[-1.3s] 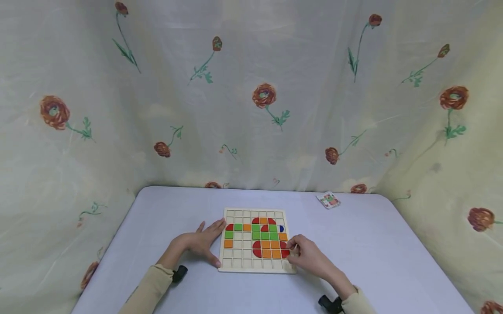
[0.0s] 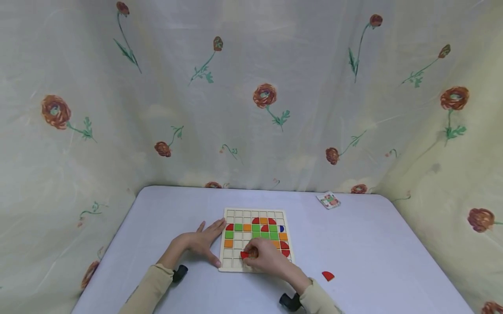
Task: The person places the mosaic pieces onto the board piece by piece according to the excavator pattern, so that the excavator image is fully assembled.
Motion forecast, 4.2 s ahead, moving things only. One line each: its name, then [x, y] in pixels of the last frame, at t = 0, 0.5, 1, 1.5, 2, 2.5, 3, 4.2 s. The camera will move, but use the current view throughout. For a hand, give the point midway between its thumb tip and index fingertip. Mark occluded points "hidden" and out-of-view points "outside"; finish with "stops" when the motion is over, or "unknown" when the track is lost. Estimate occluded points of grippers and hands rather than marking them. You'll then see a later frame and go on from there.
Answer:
red quarter-circle mosaic piece: [245, 256] [228, 253] stops
red quarter-circle mosaic piece: [328, 276] [328, 276] [328, 276] [328, 276] [328, 276] [327, 274] [325, 265] hidden
right hand: [250, 251] [234, 247] [234, 247] [234, 246] [268, 251] [325, 265] [324, 261] unknown

